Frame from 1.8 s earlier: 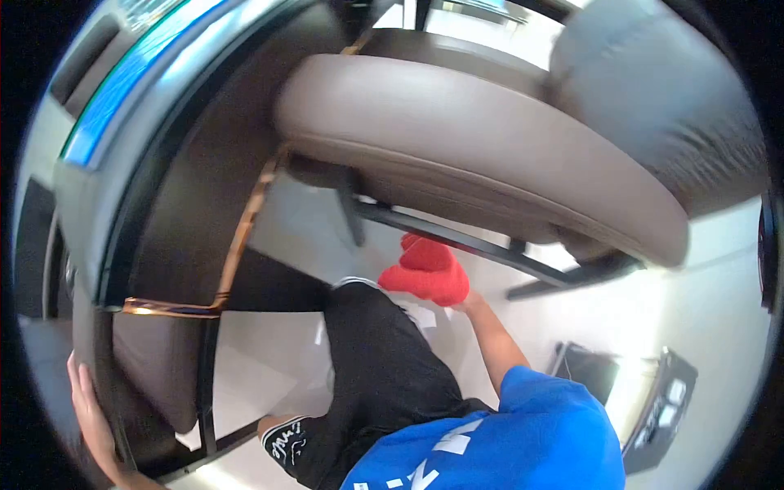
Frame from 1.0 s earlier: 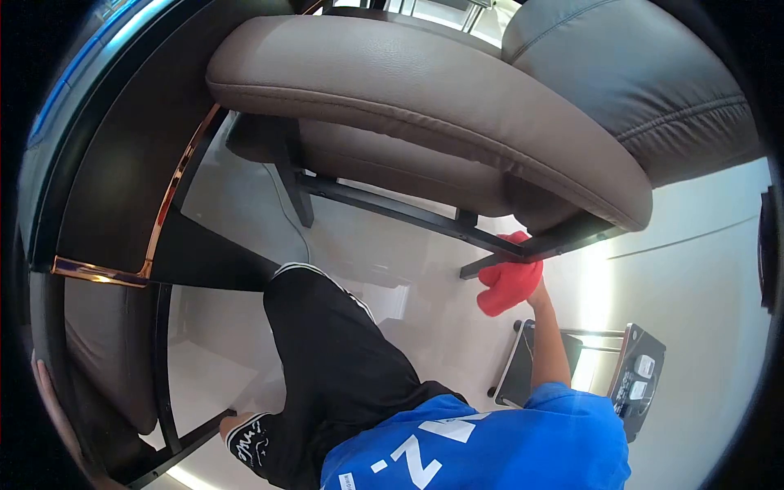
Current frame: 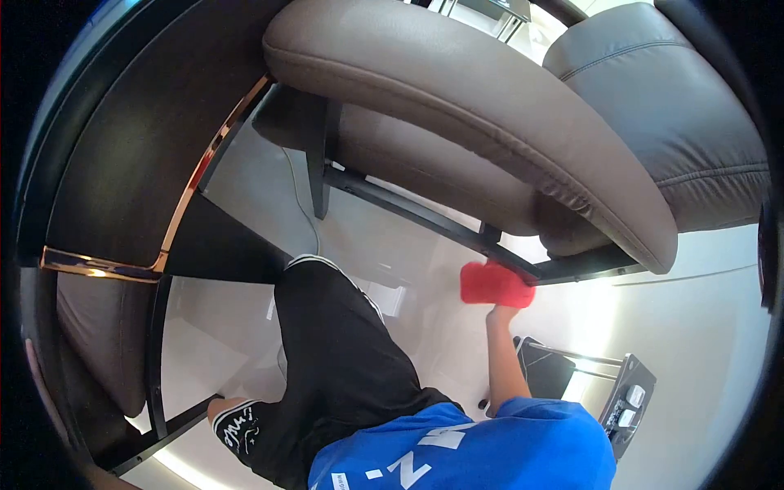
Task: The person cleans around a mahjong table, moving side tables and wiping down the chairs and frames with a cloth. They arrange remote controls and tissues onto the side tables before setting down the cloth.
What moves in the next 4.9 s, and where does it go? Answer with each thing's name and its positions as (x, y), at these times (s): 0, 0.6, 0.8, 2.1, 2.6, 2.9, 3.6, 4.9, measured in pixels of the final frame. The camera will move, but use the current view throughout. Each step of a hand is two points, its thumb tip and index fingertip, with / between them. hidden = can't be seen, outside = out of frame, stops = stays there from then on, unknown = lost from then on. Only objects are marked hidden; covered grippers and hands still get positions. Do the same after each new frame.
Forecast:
red cleaning cloth: (496, 284) (469, 288) (472, 293) hidden hidden hidden hidden hidden
right hand: (513, 273)/(519, 268) (499, 273)/(486, 263) (499, 278)/(485, 268) unknown

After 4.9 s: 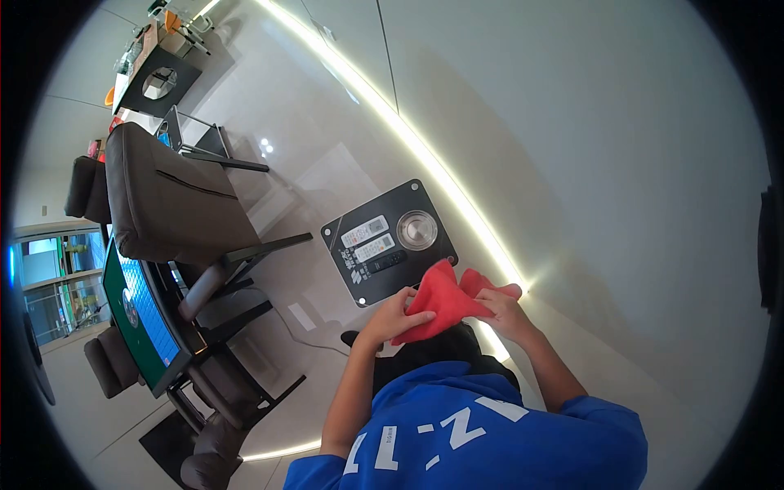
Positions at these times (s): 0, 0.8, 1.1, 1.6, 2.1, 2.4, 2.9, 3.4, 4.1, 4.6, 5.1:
red cleaning cloth: (448, 300) (444, 287) (455, 303) (434, 309) (412, 306) (421, 290) (433, 315) (387, 385) (422, 306) (482, 233) hidden
left hand: (430, 310)/(420, 300) (452, 337)/(457, 331) (460, 357)/(463, 348) (405, 323)/(398, 318) (361, 308)/(357, 303) (357, 321)/(347, 311) (374, 354)/(372, 337) (247, 408)/(235, 403) (373, 262)/(367, 251) (347, 275)/(348, 279) (340, 259)/(341, 261)
right hand: (476, 317)/(472, 301) (465, 318)/(465, 296) (465, 305)/(464, 283) (482, 281)/(459, 284) (469, 292)/(467, 279) (478, 292)/(477, 280) (489, 301)/(488, 292) (515, 314)/(494, 316) (446, 278)/(428, 285) (475, 222)/(465, 228) unknown

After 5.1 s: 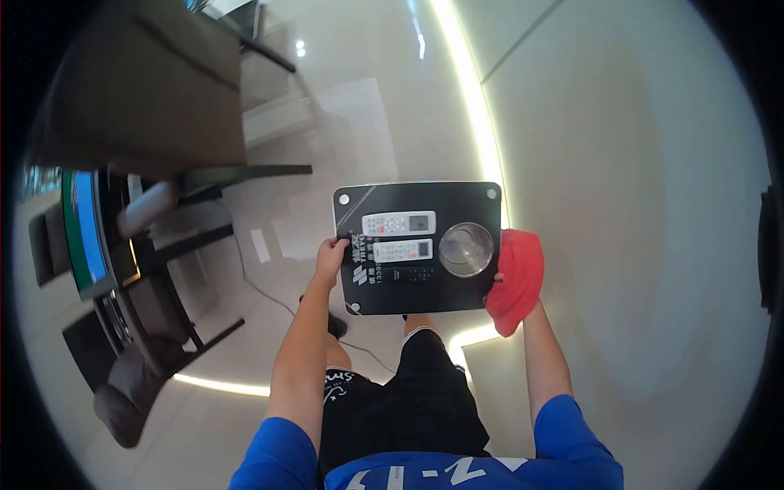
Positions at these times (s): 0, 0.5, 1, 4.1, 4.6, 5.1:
black side table with remotes: (419, 247) (418, 241) (418, 246) (495, 82) stops

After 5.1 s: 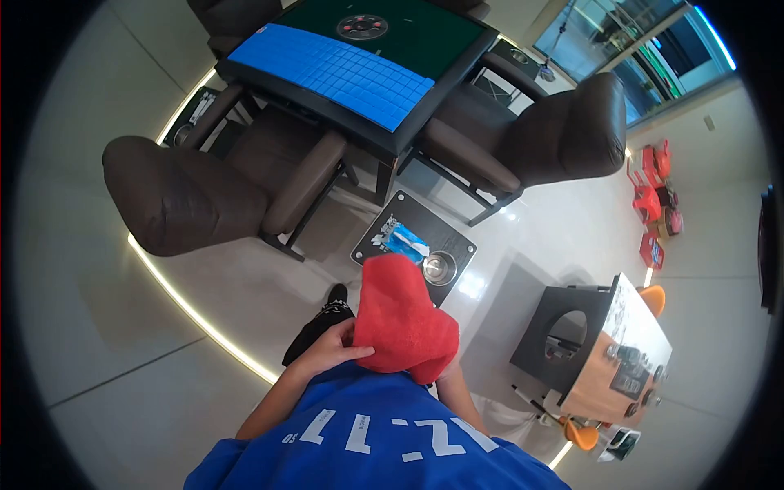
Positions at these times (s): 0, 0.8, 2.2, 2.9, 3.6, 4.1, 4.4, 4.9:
red cleaning cloth: (402, 318) (472, 330) (457, 296) (463, 284) (455, 304) (405, 350) (324, 280) (217, 186)
left hand: (372, 346)/(373, 323) (373, 228)/(365, 224) (382, 220)/(382, 225) (378, 221)/(385, 225) (378, 225)/(380, 230) (322, 246)/(324, 253) (273, 241)/(276, 246) (228, 197)/(217, 184)
right hand: (454, 322)/(431, 309) (476, 311)/(481, 308) (454, 279)/(450, 278) (457, 269)/(459, 277) (458, 285)/(460, 291) (423, 346)/(421, 348) (334, 275)/(339, 283) (223, 184)/(227, 185)

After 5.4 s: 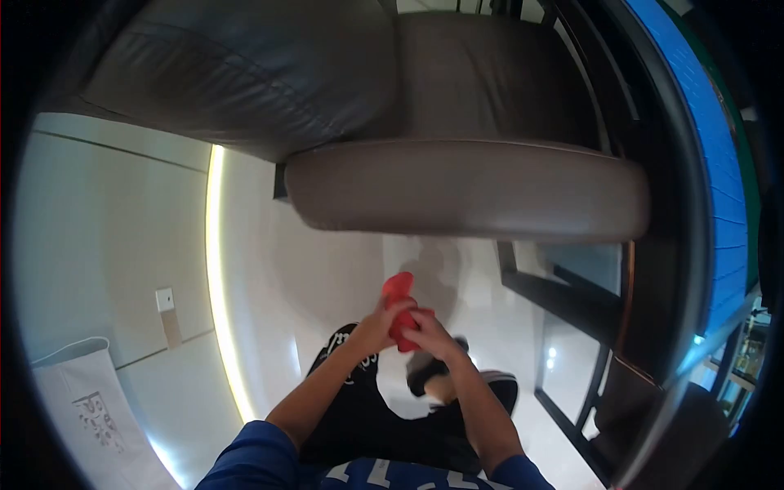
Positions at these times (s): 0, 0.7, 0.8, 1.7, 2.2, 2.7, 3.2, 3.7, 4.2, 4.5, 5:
red cleaning cloth: (402, 311) (354, 276) (320, 286) (369, 230) (390, 252) (542, 229) (527, 237) (509, 233) (480, 276) (483, 292) (538, 399)
left hand: (398, 339)/(406, 305) (351, 285)/(320, 280) (326, 290)/(293, 288) (363, 224)/(352, 217) (387, 255)/(381, 241) (540, 231)/(539, 217) (523, 230)/(526, 218) (507, 234)/(506, 218) (474, 275)/(482, 258) (469, 305)/(479, 289) (519, 406)/(529, 394)
right hand: (401, 330)/(396, 320) (439, 257)/(432, 247) (466, 232)/(459, 224) (495, 211)/(485, 203) (463, 259)/(461, 259) (483, 303)/(493, 302) (487, 290)/(494, 296) (485, 295)/(492, 307) (479, 291)/(483, 292) (456, 320)/(454, 305) (503, 405)/(510, 386)

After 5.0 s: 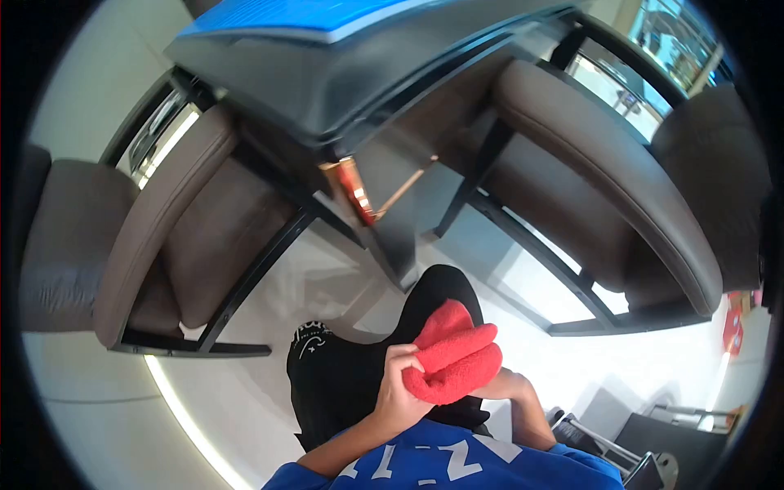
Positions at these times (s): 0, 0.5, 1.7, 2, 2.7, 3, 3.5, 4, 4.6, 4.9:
red cleaning cloth: (452, 355) (489, 284) (454, 225) (446, 237) (450, 247) (528, 285) (583, 332) (590, 343) (569, 345) (573, 343)
left hand: (447, 381)/(418, 362) (492, 311)/(472, 290) (464, 224)/(453, 204) (449, 234)/(437, 218) (453, 243)/(448, 229) (516, 284)/(523, 273) (581, 325)/(587, 315) (591, 344)/(596, 333) (576, 344)/(573, 327) (577, 341)/(577, 325)
right hand: (454, 393)/(443, 369) (497, 321)/(513, 289) (458, 226)/(464, 212) (483, 318)/(481, 319) (507, 418)/(497, 444) (511, 418)/(501, 451) (506, 418)/(500, 453) (514, 419)/(508, 456) (518, 419)/(511, 456) unknown

